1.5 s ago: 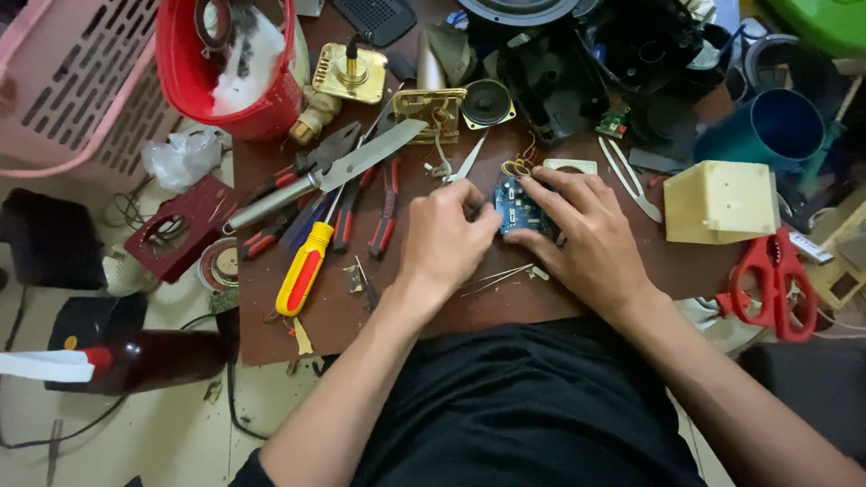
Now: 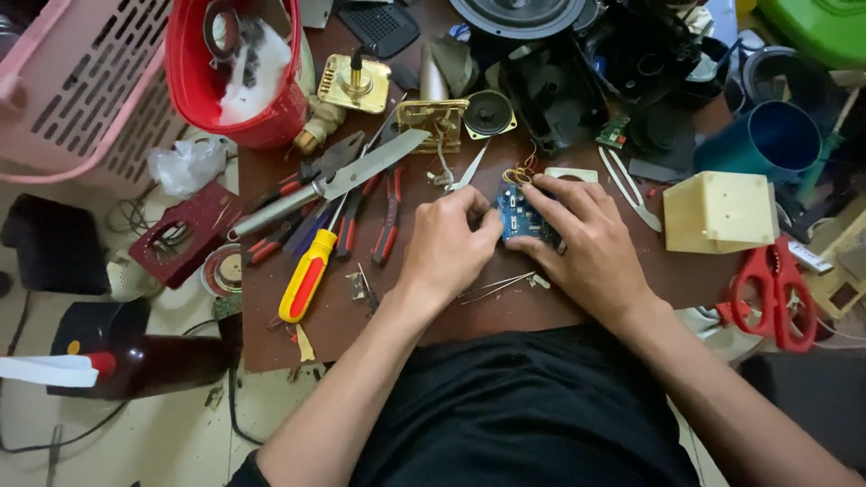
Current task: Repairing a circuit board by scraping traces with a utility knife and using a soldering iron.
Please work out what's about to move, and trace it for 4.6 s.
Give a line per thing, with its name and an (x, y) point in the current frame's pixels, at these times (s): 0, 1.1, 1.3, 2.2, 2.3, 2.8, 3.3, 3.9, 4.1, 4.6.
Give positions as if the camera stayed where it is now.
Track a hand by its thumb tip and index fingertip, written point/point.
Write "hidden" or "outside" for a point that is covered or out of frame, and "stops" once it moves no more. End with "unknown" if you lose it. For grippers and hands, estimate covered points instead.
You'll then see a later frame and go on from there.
left hand: (493, 215)/(491, 220) (489, 216)/(490, 223) (492, 223)/(492, 229) (491, 214)/(491, 219) (492, 224)/(490, 227) (493, 223)/(490, 228) (486, 215)/(488, 220) (475, 219)/(457, 220) (456, 221)/(448, 230) (432, 228)/(430, 228)
right hand: (506, 239)/(519, 184) (504, 241)/(517, 185) (506, 241)/(519, 184) (507, 239)/(519, 184) (508, 239)/(519, 183) (507, 238)/(520, 184) (512, 231)/(530, 178) (512, 233)/(539, 178) (560, 201)/(558, 184) (543, 296)/(558, 250)

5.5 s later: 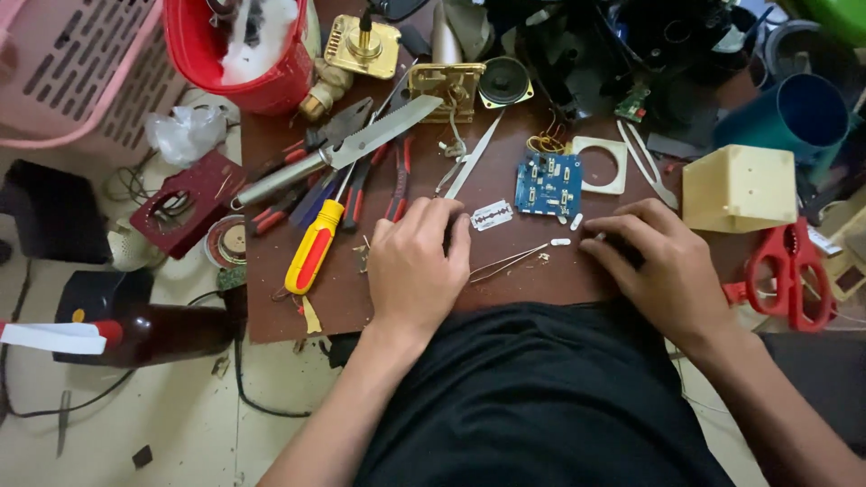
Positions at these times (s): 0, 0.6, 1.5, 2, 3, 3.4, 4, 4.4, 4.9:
double-edge razor blade: (491, 215) (491, 215) (491, 215) (491, 215) (491, 215) (491, 215) (491, 215) (482, 204) (454, 196)
large steel knife: (340, 154) (340, 154) (340, 154) (342, 147) (327, 158) (321, 162) stops
thin dark-handled scraping tool: (378, 261) (378, 261) (378, 261) (378, 261) (380, 260) (481, 216) (443, 229) (467, 220) (494, 209)
thin metal tweezers: (509, 262) (509, 262) (509, 244) (508, 243) (514, 233) (507, 234) (496, 235) (542, 223) (600, 208)
left hand: (462, 217)/(463, 217) (470, 222)/(467, 214) (437, 198)/(438, 184) (354, 165)/(341, 138) (347, 141)/(331, 126) (471, 224)/(475, 229) (412, 225)/(429, 215) (469, 243)/(467, 220) (493, 225)/(486, 219)
right hand: (587, 249)/(588, 223) (553, 215)/(546, 202) (522, 242)/(523, 228) (515, 250)/(520, 226) (377, 262)/(376, 262) (494, 240)/(475, 246) (504, 246)/(499, 231) (586, 221)/(585, 206) (533, 208)/(559, 156)

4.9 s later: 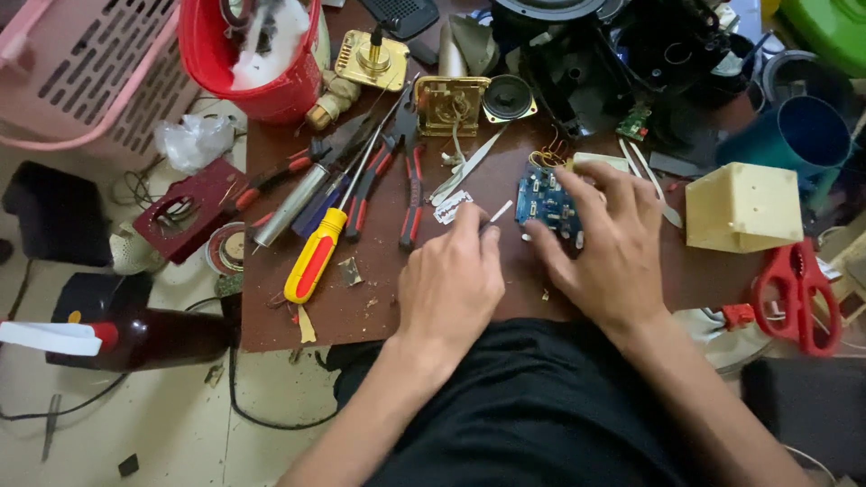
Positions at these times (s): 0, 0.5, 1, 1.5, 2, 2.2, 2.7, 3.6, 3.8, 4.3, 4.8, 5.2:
thin metal tweezers: (595, 221) (656, 207) stops
left hand: (491, 235)/(485, 229) (499, 233)/(499, 215) (504, 247)/(508, 226) (507, 240)/(508, 226) (510, 235)/(509, 219) (506, 242)/(507, 227) (505, 241)/(506, 226) (509, 235)/(506, 225) (506, 240)/(507, 232) stops
right hand: (531, 220)/(557, 169) (515, 229)/(540, 178) (515, 233)/(533, 182) stops

